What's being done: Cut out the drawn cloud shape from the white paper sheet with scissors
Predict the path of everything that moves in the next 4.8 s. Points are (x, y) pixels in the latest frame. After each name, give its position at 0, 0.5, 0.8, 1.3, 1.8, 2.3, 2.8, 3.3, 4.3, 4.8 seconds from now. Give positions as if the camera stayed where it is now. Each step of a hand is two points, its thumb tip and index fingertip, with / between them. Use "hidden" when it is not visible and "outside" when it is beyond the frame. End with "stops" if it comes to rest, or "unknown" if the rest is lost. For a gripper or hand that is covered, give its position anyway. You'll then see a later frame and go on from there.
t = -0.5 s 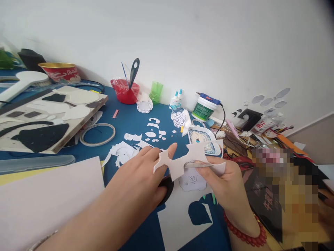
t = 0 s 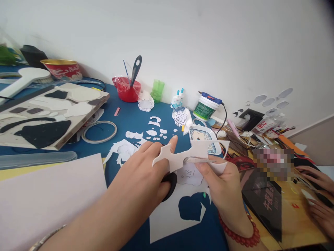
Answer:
black-handled scissors: (178, 167) (179, 165) (179, 164) (178, 165) (177, 165) (177, 165) (177, 165) (178, 166) (172, 159) (168, 155)
white paper sheet with cloud drawing and cut-out holes: (186, 183) (184, 183) (182, 182) (181, 182) (181, 183) (181, 183) (181, 183) (181, 183) (187, 189) (204, 179)
left hand: (156, 171)/(164, 168) (159, 173)/(168, 169) (160, 172)/(173, 153) (158, 170)/(175, 145) (157, 170)/(173, 147) (156, 173)/(175, 143) (156, 172)/(174, 146) (159, 175)/(173, 146) unknown
right hand: (195, 160)/(188, 155) (192, 159)/(187, 152) (192, 161)/(186, 153) (191, 159)/(183, 153) (190, 161)/(184, 155) (189, 159)/(182, 156) (190, 159)/(183, 156) (189, 161)/(183, 160) (191, 162)/(186, 163) unknown

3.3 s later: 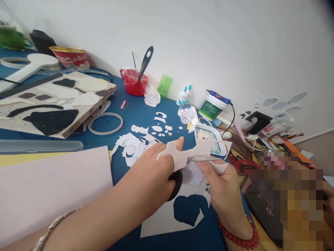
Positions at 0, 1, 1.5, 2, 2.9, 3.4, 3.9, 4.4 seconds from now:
black-handled scissors: (185, 164) (180, 156) (176, 152) (172, 144) (174, 139) (179, 144) (181, 154) (186, 161)
white paper sheet with cloud drawing and cut-out holes: (188, 181) (194, 188) (213, 179) (214, 165) (197, 148) (201, 154) (203, 160) (205, 167)

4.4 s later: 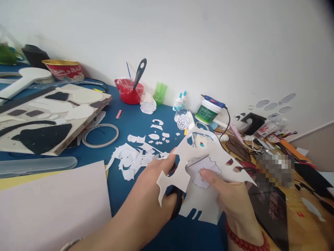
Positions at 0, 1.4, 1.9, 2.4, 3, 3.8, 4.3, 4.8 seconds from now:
white paper sheet with cloud drawing and cut-out holes: (205, 176) (204, 179) (204, 180) (202, 181) (203, 181) (204, 183) stops
left hand: (175, 189)/(178, 160) (167, 186)/(174, 173) (165, 185)/(174, 169) (161, 188)/(172, 165) (159, 190)/(172, 164) (154, 190)/(172, 173) (147, 196)/(172, 175) (146, 195)/(169, 186)
right hand: (201, 168)/(204, 154) (200, 168)/(201, 157) (200, 169)/(204, 155) (200, 167)/(203, 152) (201, 166)/(204, 152) (203, 168)/(205, 157) (203, 175)/(204, 158) (201, 177)/(201, 162)

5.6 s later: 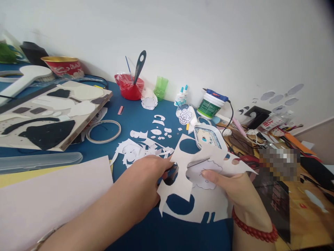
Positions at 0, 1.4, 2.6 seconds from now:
left hand: (147, 189)/(166, 183) (156, 190)/(165, 192) (161, 185)/(160, 192)
right hand: (205, 170)/(203, 155) (203, 175)/(196, 161) (200, 180)/(198, 163)

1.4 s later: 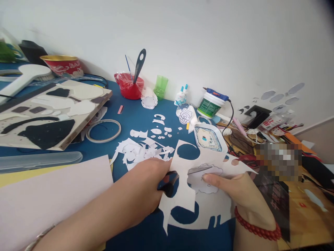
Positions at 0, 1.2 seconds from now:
left hand: (156, 190)/(165, 191) (161, 185)/(160, 191)

